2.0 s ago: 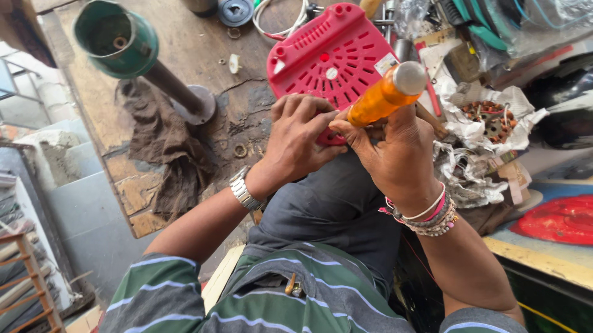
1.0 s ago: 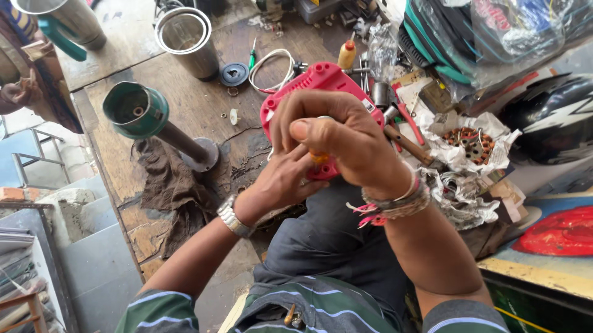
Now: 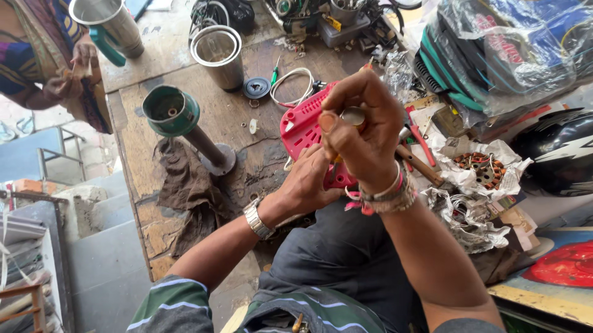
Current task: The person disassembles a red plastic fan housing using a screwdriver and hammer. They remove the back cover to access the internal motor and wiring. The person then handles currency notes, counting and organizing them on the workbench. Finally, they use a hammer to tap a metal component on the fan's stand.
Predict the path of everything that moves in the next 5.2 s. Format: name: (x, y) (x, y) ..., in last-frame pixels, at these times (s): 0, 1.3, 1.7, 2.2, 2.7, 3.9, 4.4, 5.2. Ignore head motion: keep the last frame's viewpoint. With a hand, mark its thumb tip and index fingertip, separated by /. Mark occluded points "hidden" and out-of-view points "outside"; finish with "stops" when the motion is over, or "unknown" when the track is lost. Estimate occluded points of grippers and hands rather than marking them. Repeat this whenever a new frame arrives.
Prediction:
orange-handled screwdriver: (343, 134) (334, 144) (353, 136) (352, 135) (451, 48) (390, 35) (398, 30) (397, 35)
red vented plastic cover: (320, 134) (326, 141) (338, 137) stops
left hand: (342, 193)/(338, 150) (335, 196)/(338, 161) (333, 198)/(331, 168) (328, 198)/(335, 166) (328, 200)/(289, 133) (325, 195)/(306, 138) (323, 195)/(305, 139) (322, 196)/(307, 145)
right hand: (321, 113)/(327, 113) (319, 148)/(345, 120) (323, 154)/(334, 119) (334, 166)/(332, 148) (409, 66)/(426, 54) (371, 58)/(371, 46) (371, 56)/(373, 47) (375, 59)/(378, 47)

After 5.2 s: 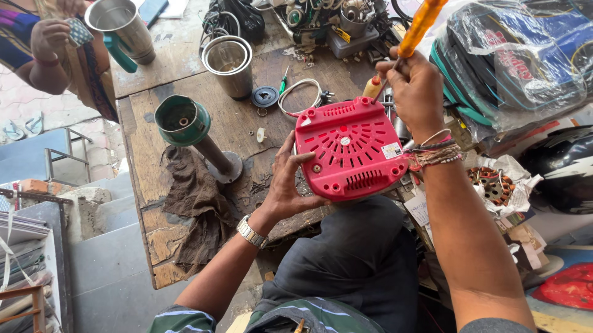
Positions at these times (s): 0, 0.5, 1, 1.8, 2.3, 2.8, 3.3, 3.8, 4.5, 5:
orange-handled screwdriver: (408, 46) (351, 57) (320, 66) (313, 61) (317, 66) (317, 63) (372, 43) (587, 81) (512, 174) (443, 162)
red vented plastic cover: (348, 148) (346, 150) (346, 151) (347, 149) (348, 150) (349, 150) (360, 143) (369, 124) (299, 49) (303, 78)
left hand: (329, 205)/(314, 154) (329, 206)/(314, 155) (329, 206)/(313, 158) (329, 206)/(313, 155) (329, 206)/(314, 156) (330, 205)/(314, 156) (341, 199)/(321, 136) (338, 113)/(339, 97) (266, 51)/(270, 45) (290, 76)/(289, 75)
right hand: (385, 69)/(388, 57) (331, 78)/(334, 72) (300, 90)/(312, 81) (301, 90)/(301, 78) (304, 93)/(304, 78) (305, 89)/(305, 75) (340, 66)/(343, 64) (509, 69)/(510, 76) (469, 150)/(469, 146) (441, 144)/(437, 133)

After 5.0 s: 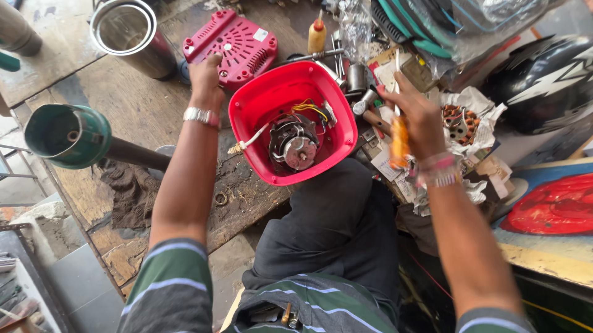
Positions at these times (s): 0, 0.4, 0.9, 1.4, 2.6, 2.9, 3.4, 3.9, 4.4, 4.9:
orange-handled screwdriver: (398, 125) (383, 97) (375, 94) stops
red plastic motor housing: (293, 123) (291, 121) (292, 119) (288, 112) (263, 157) stops
green cup-shaped jar base: (68, 136) (68, 136) (68, 136) (68, 136) (206, 160) (242, 166) (226, 171) (199, 210) (209, 195) (196, 184)
flanged metal pipe stand: (139, 154) (139, 154) (139, 154) (139, 154) (220, 191) (255, 193) (252, 189) (247, 193) stops
steel punch rod: (329, 72) (329, 72) (331, 71) (358, 65) (341, 229) (359, 225) (195, 185) (188, 181) (219, 171) (281, 156)
left hand: (212, 52)/(212, 50) (243, 156)/(230, 128) (256, 155)/(243, 135) (260, 149)/(237, 129) (238, 159)/(216, 142) (269, 167)/(248, 145) (264, 177)/(247, 152) (187, 169)/(180, 141) (247, 216)/(200, 143) (215, 212)/(167, 164)
right hand: (393, 106)/(387, 94) (394, 77)/(376, 75) (341, 88)/(341, 78) (375, 70)/(377, 64) (365, 227)/(358, 211) (389, 222)/(382, 202) (176, 193)/(198, 168) (173, 197)/(193, 168) (207, 163)/(237, 144) (289, 140)/(317, 123)

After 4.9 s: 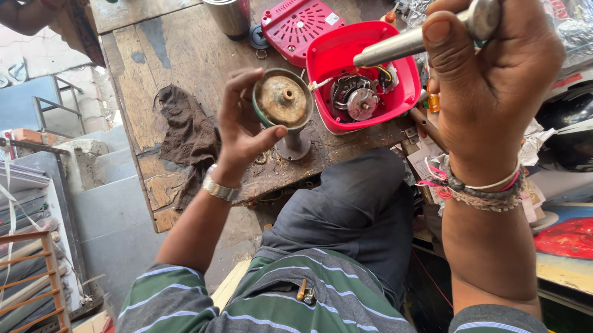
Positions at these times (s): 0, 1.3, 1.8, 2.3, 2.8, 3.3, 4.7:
green cup-shaped jar base: (283, 100) (278, 112) (290, 109) (294, 113) stops
steel punch rod: (422, 39) (384, 63) (316, 70) (291, 74) (284, 74) (279, 77) (284, 79)
wooden-handled hammer: (426, 128) (426, 128) (426, 128) (426, 128) (421, 117) (432, 114) (349, 47)
left hand: (287, 133)/(262, 76) (297, 148)/(274, 66) (308, 148)/(285, 57) (308, 117)/(299, 69) (305, 84)/(300, 72) (299, 88)/(299, 74) (300, 92)/(300, 76)
right hand: (433, 27)/(443, 34) (386, 60)/(399, 50) (290, 85)/(314, 70) (303, 87)/(328, 36) (433, 124)/(440, 118) (436, 123)/(447, 109) (383, 114)/(380, 65)

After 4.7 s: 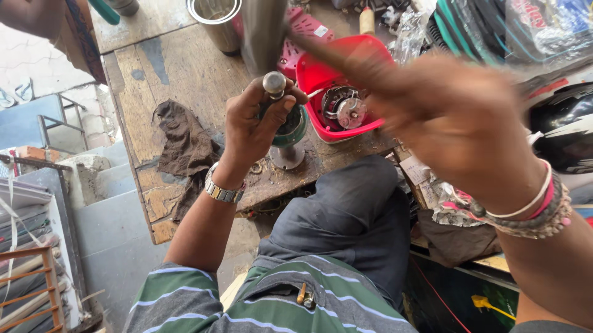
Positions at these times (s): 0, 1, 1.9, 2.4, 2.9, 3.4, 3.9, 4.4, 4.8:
wooden-handled hammer: (329, 56) (348, 32) (336, 15) (513, 14) hidden hidden hidden hidden (405, 47)
right hand: (366, 116)/(358, 71) (371, 110)/(366, 64) (373, 95)/(367, 52) (370, 103)/(367, 64) (425, 97)/(428, 62) (423, 98)/(423, 68) (397, 110)/(395, 66) (398, 109)/(398, 59) (407, 109)/(419, 56)

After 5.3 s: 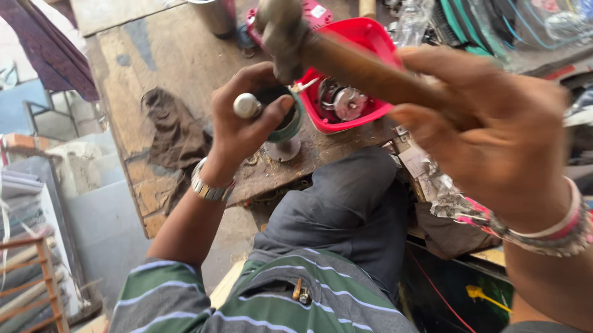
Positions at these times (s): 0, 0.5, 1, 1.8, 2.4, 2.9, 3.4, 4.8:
flanged metal pipe stand: (283, 147) (283, 147) (283, 147) (283, 147) (283, 147) (295, 167) (220, 123) (257, 128)
steel punch rod: (250, 107) (238, 97) (264, 128) (229, 121) (217, 119) stops
wooden-handled hammer: (371, 76) (446, 112) (429, 109) (425, 121) stops
left hand: (287, 101)/(280, 78) (268, 80)/(257, 60) (294, 136)/(263, 79) outside (243, 122)/(243, 127) (295, 147)/(297, 151) (256, 120)/(245, 116) (250, 97)/(257, 98)
right hand: (399, 116)/(417, 66) (448, 127)/(458, 115) (442, 127)/(440, 109) (315, 182)/(310, 169) (285, 159)/(288, 140) (289, 197)/(282, 183) (294, 143)/(274, 143) (306, 145)/(306, 131)

